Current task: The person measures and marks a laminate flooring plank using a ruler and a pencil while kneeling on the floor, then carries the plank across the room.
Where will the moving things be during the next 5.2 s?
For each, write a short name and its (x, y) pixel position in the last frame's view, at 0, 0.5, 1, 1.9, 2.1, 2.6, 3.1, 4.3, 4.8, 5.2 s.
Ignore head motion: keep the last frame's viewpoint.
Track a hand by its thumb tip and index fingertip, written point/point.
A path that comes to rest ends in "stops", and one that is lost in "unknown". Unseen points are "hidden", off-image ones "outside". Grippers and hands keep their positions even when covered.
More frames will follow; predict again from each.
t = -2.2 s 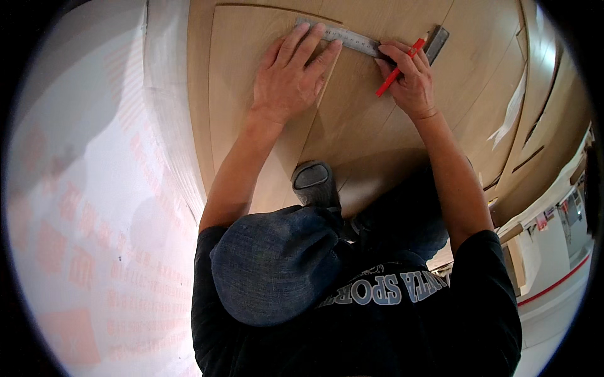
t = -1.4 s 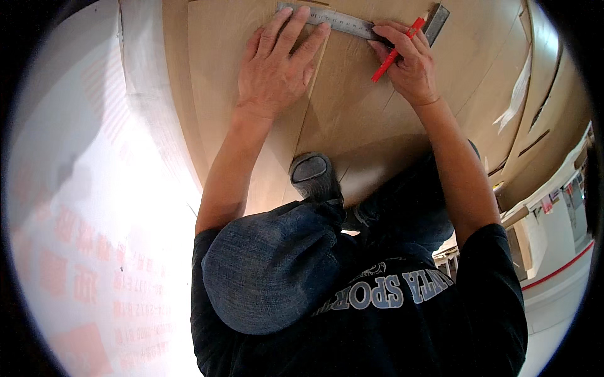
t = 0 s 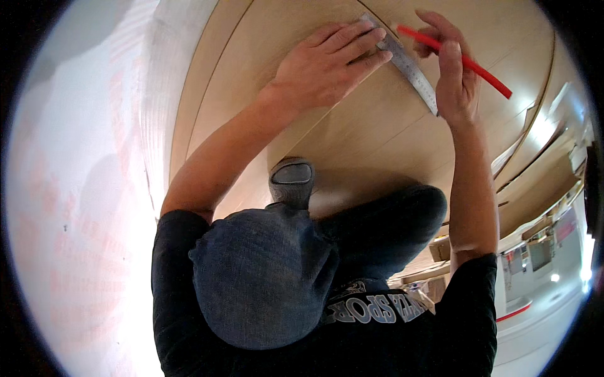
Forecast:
metal try square: (415, 77) (409, 76) (403, 77) (403, 59) (473, 97) (491, 112) stops
red carpenter pencil: (455, 57) (418, 0) (405, 5) (424, 89) (474, 133) (410, 233) (410, 217) (528, 311) (510, 326) (523, 171)
wide laminate plank: hidden hidden hidden hidden hidden (410, 230) (425, 202) (542, 247) outside (262, 250)
left hand: (360, 71)/(385, 53) (357, 67)/(379, 49) (350, 69)/(373, 51) (351, 67)/(376, 48) (321, 107)/(333, 82) (280, 49)/(283, 20) (240, 106)/(241, 85) (242, 175)/(242, 155) (205, 305)/(173, 269) (200, 239)/(202, 226)
right hand: (446, 41)/(422, 21) (378, 3)/(382, 3) (367, 10)/(370, 8) (421, 86)/(428, 74) (459, 127)/(467, 124) (408, 210)/(412, 215) (404, 213)/(403, 211) (535, 297)/(541, 287) unknown

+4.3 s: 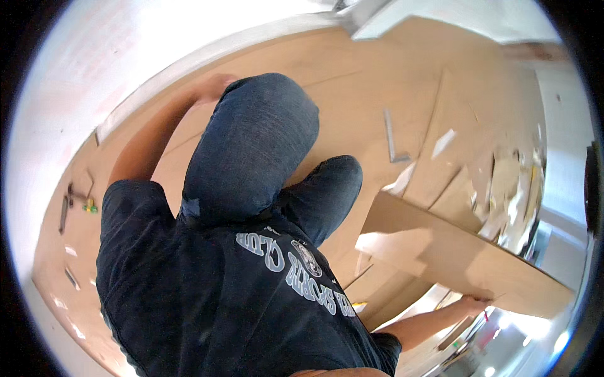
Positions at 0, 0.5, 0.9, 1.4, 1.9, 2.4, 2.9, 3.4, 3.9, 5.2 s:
red carpenter pencil: (486, 314) (467, 172) (408, 133) (316, 118) (327, 111) (310, 116) (308, 120) (320, 120) (319, 120) (304, 133)
wide laminate plank: (462, 259) (308, 62) (213, 120) (186, 151) (196, 140) (187, 144) (184, 144) (182, 144) (179, 147) (222, 141)
left hand: (230, 88)/(236, 85) (161, 67)/(152, 56) (105, 154)/(113, 153) (102, 188)/(107, 190) (109, 172)/(106, 176) (104, 181)/(104, 182) (103, 181)/(102, 185) (105, 175)/(101, 179) (104, 177)/(102, 180) (98, 191)/(98, 191)
right hand: (484, 295)/(483, 288) (496, 152)/(498, 125) (385, 117)/(388, 112) (307, 117)/(310, 117) (312, 115)/(313, 112) (297, 118)/(297, 121) (300, 118)/(300, 124) (309, 114)/(313, 120) (310, 114)/(311, 121) (293, 123)/(308, 130)

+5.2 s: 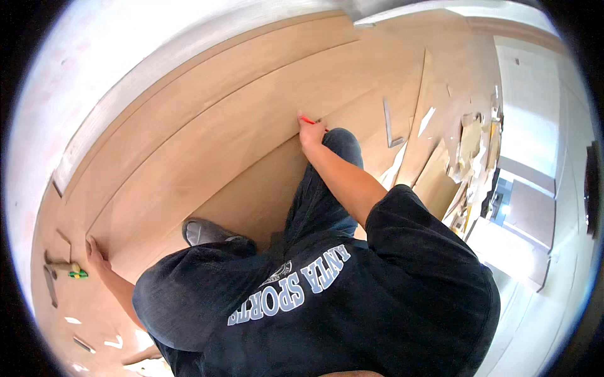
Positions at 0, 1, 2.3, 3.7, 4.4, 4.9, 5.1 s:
red carpenter pencil: (312, 123) (309, 126) (184, 147) (114, 183) (231, 72) (226, 78) (240, 82)
wide laminate plank: (226, 146) (226, 140) (215, 137) (218, 157) (220, 154) (227, 150) (227, 150)
left hand: (90, 237)/(88, 236) (89, 238)/(87, 238) (96, 227)/(94, 227) (98, 227)/(96, 227) (94, 232)/(91, 234) (237, 152)/(231, 123) (236, 155)/(230, 126)
right hand: (301, 113)/(315, 118) (298, 115)/(315, 119) (170, 152)/(172, 145) (112, 185)/(114, 181) (234, 67)/(232, 73) (225, 75)/(222, 78) (234, 83)/(235, 84)

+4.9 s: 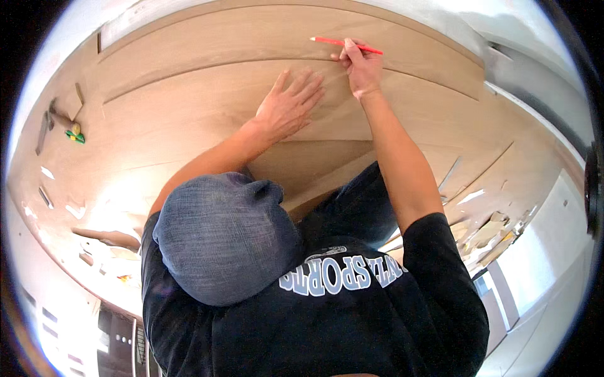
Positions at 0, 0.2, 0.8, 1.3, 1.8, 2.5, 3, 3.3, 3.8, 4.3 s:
red carpenter pencil: (347, 45) (359, 59) (447, 85) (488, 106) (450, 90) (364, 145) (380, 195) (424, 243) (392, 275) (375, 270)
wide laminate plank: (278, 102) (278, 102) (278, 102) (278, 102) (278, 102) (294, 68) (347, 89) (396, 151) (423, 244) (389, 270)
left hand: (308, 122)/(323, 90) (305, 123)/(318, 92) (299, 122)/(313, 89) (296, 122)/(310, 88) (305, 113)/(317, 84) (126, 112)/(133, 120) (73, 126)/(81, 120) (175, 78)/(185, 82) (266, 170)/(268, 166) (328, 140)/(323, 137)
right hand: (349, 41)/(344, 42) (353, 57)/(352, 57) (443, 84)/(443, 84) (487, 104)/(486, 103) (453, 91)/(445, 90) (368, 121)/(359, 129) (390, 169)/(381, 177) (438, 236)/(433, 236) (401, 275)/(399, 273) (381, 275)/(381, 267)

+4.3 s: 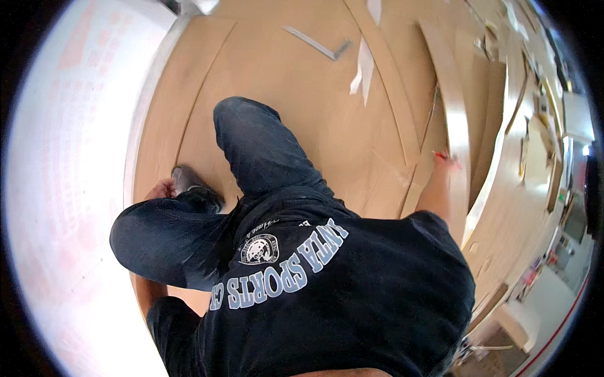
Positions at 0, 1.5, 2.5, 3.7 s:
red carpenter pencil: (446, 158) (361, 86) (356, 73) outside
wide laminate plank: (456, 141) (352, 58) stops
narrow laminate strip: (392, 80) (366, 79) (359, 41) (302, 6)
left hand: (165, 184)/(173, 182) (200, 80)/(201, 77) (225, 52)/(219, 42) (209, 51)/(210, 53)
right hand: (456, 154)/(448, 149) (345, 96)/(362, 80) (341, 90)/(357, 56) outside

